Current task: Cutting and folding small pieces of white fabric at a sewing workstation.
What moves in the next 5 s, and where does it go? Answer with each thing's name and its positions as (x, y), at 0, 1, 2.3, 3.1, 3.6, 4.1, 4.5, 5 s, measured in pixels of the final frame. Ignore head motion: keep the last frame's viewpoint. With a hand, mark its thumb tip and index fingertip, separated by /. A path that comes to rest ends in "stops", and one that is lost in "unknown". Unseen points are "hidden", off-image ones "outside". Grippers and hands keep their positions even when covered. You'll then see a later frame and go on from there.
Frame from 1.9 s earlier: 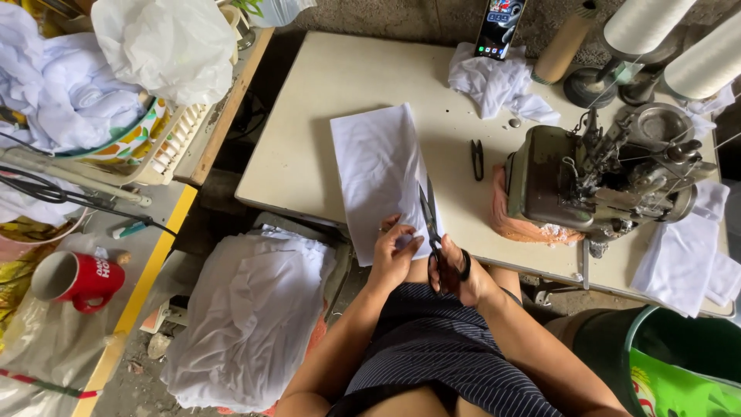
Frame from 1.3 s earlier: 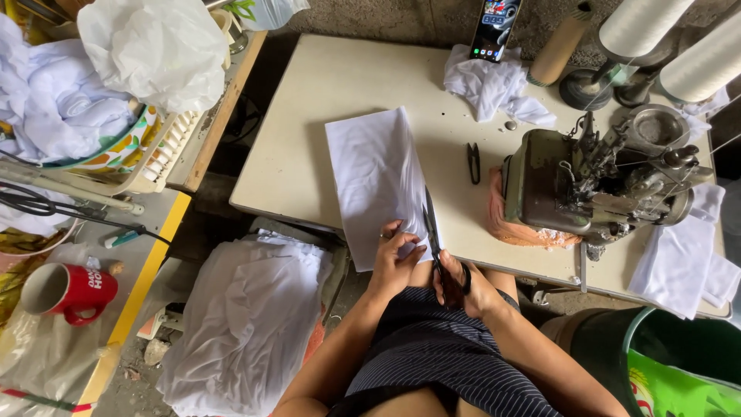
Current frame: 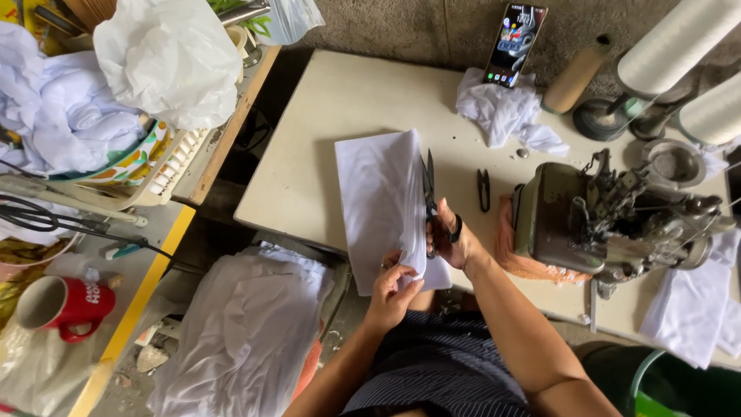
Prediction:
large black scissors: (432, 208) (470, 193) (481, 261) stops
white fabric piece: (384, 208) (389, 210) (391, 216) (388, 214) (387, 219) (387, 194) (428, 259) (413, 263)
left hand: (424, 281)/(418, 279) (421, 271)/(415, 270) (437, 296)/(424, 261) (377, 277)/(367, 275) (383, 294)/(362, 273) (345, 219)/(347, 196) (369, 301)/(370, 293) (369, 250)/(362, 257)
right hand: (441, 197)/(425, 230) (456, 199)/(466, 210) (441, 283)/(449, 258) (441, 282)/(432, 270) (441, 287)/(432, 282) (427, 182)/(425, 173) (501, 267)/(507, 255) (449, 242)/(453, 234)

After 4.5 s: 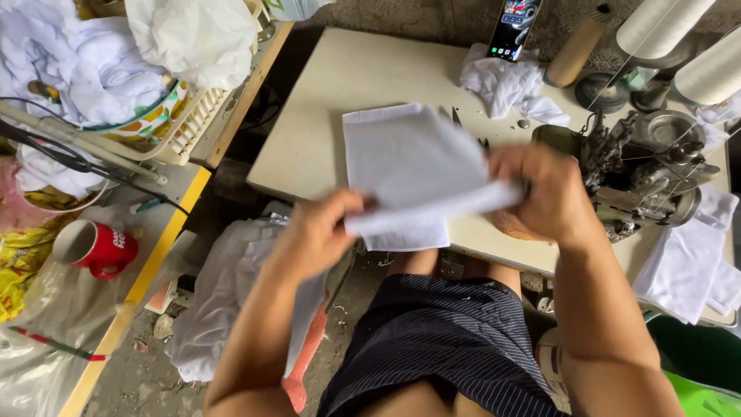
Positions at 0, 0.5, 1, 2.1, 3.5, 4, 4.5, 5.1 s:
large black scissors: (457, 120) (457, 120) (457, 120) (457, 120) (457, 120) (457, 120) (481, 145) (500, 269)
white fabric piece: (423, 185) (414, 215) (412, 215) (393, 233) (389, 158) (378, 179) (383, 180) (387, 188)
left hand: (367, 224)/(368, 213) (372, 202)/(365, 209) (368, 197)/(361, 199) (354, 211)/(351, 203) (347, 151)/(355, 136) (400, 181)/(402, 162) (432, 203)/(420, 172) (420, 212)/(421, 210)
right hand: (492, 197)/(496, 181) (448, 194)/(453, 187) (438, 182)/(449, 172) (445, 285)/(442, 281) (427, 150)/(429, 156) (422, 196)/(433, 186) (459, 184)/(469, 177) (478, 282)/(464, 277)

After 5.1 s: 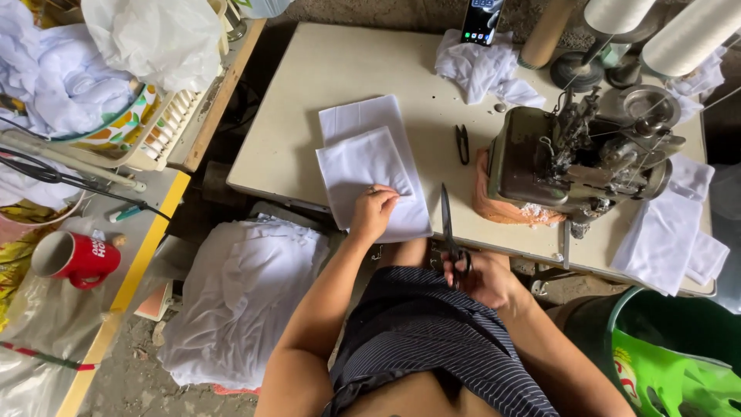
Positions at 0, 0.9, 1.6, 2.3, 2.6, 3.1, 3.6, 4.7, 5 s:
large black scissors: (450, 241) (428, 251) (420, 228) (423, 234) (425, 226) (431, 229) (428, 227) (433, 232) (435, 237)
white fabric piece: (365, 176) (362, 177) (360, 179) (367, 184) (372, 187) (375, 188) (380, 194) (384, 200) (387, 199)
left hand: (399, 198)/(399, 196) (395, 192)/(395, 193) (393, 195)/(394, 168) (397, 204)/(395, 173) (403, 206)/(403, 177) (400, 208)/(399, 181) (404, 214)/(404, 189) (405, 222)/(405, 197) (409, 226)/(405, 198)
right hand: (457, 263)/(444, 260) (442, 251)/(427, 280) (453, 222)/(422, 255) (464, 226)/(426, 261) (464, 222)/(423, 255) (446, 235)/(437, 259) (468, 225)/(423, 254) (462, 228)/(430, 257) (459, 239)/(437, 265)

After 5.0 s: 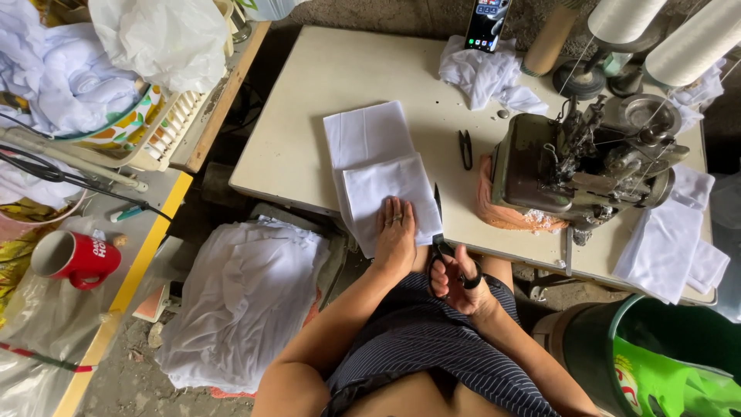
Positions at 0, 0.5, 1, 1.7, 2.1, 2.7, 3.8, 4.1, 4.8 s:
large black scissors: (440, 241) (442, 243) (444, 230) (439, 223) (436, 208) (441, 161) (421, 136) stops
white fabric piece: (389, 203) (393, 211) (395, 217) (395, 224) (393, 221) (372, 174) (360, 171) (365, 174) (365, 177)
left hand: (411, 230)/(407, 202) (418, 240)/(410, 211) (420, 248)/(415, 219) (417, 256)/(415, 229) (413, 257)/(415, 230) (362, 178)/(360, 187) (408, 221)/(406, 193) (400, 204)/(398, 201) (397, 199)/(396, 199)
right hand: (462, 244)/(439, 269) (455, 238)/(438, 262) (474, 231)/(432, 257) (452, 228)/(437, 254) (470, 208)/(437, 237) (443, 189)/(456, 184) (432, 249)/(434, 218) (436, 240)/(444, 225) (434, 223)/(438, 224)

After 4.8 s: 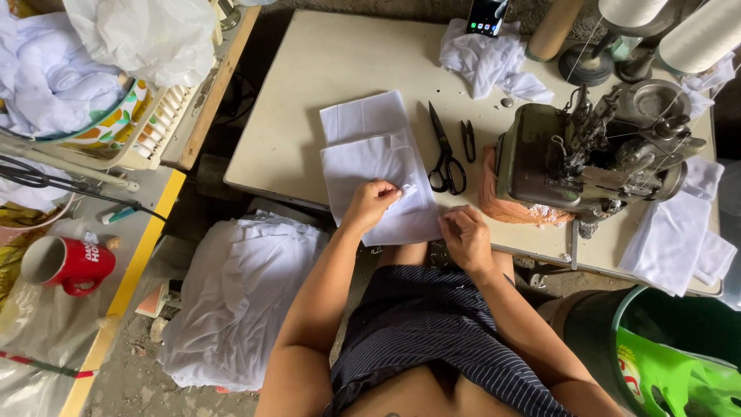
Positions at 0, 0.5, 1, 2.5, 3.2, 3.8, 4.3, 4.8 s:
white fabric piece: (369, 177) (357, 174) (354, 171) (359, 161) stops
white fabric piece: hidden hidden hidden (390, 177) (381, 177) (370, 121) (389, 188) (390, 191)
left hand: (400, 193)/(398, 194) (389, 184)/(389, 186) (396, 188)/(394, 187) (385, 184)/(387, 188) (366, 198)/(358, 179) (330, 141)/(332, 121) (355, 183)/(342, 178) (356, 180)/(348, 181)
right hand: (439, 219)/(443, 219) (412, 201)/(421, 199) (415, 197)/(418, 196) (411, 194)/(413, 193) (391, 160)/(389, 155) (413, 119)/(414, 111) (425, 179)/(431, 173) (422, 175)/(435, 166)

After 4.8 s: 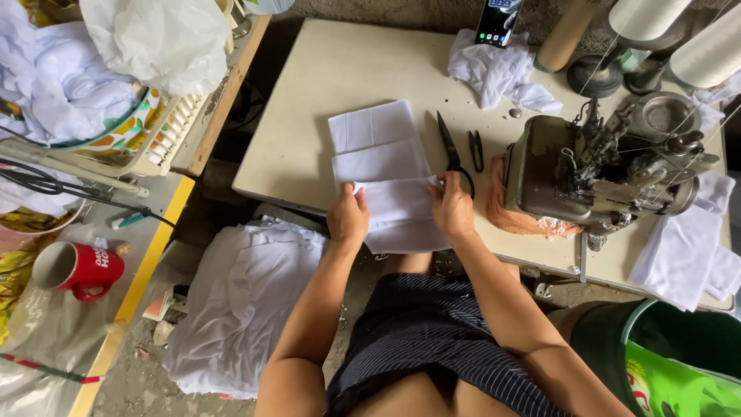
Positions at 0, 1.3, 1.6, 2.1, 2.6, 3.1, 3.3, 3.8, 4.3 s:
large black scissors: (453, 158) (495, 234) hidden hidden outside hidden hidden hidden hidden
white fabric piece: (397, 203) (397, 156) (389, 150) (392, 155) (396, 161) (413, 172) (414, 171) (454, 186) (487, 196)
left hand: (363, 190)/(355, 191) (395, 161)/(369, 118) (368, 141)/(353, 113) (385, 151)/(354, 112) (400, 169)/(365, 119) (432, 206)/(388, 128) (433, 206)/(382, 123) (467, 224)/(422, 129) (497, 245)/(459, 146)
right hand: (429, 187)/(442, 178) (468, 220)/(461, 233) (529, 307)/(469, 299) (527, 318)/(467, 318) (534, 311)/(462, 316) (561, 288)/(468, 304) (535, 286)/(476, 304) (578, 335)/(479, 324) (599, 344)/(500, 331)

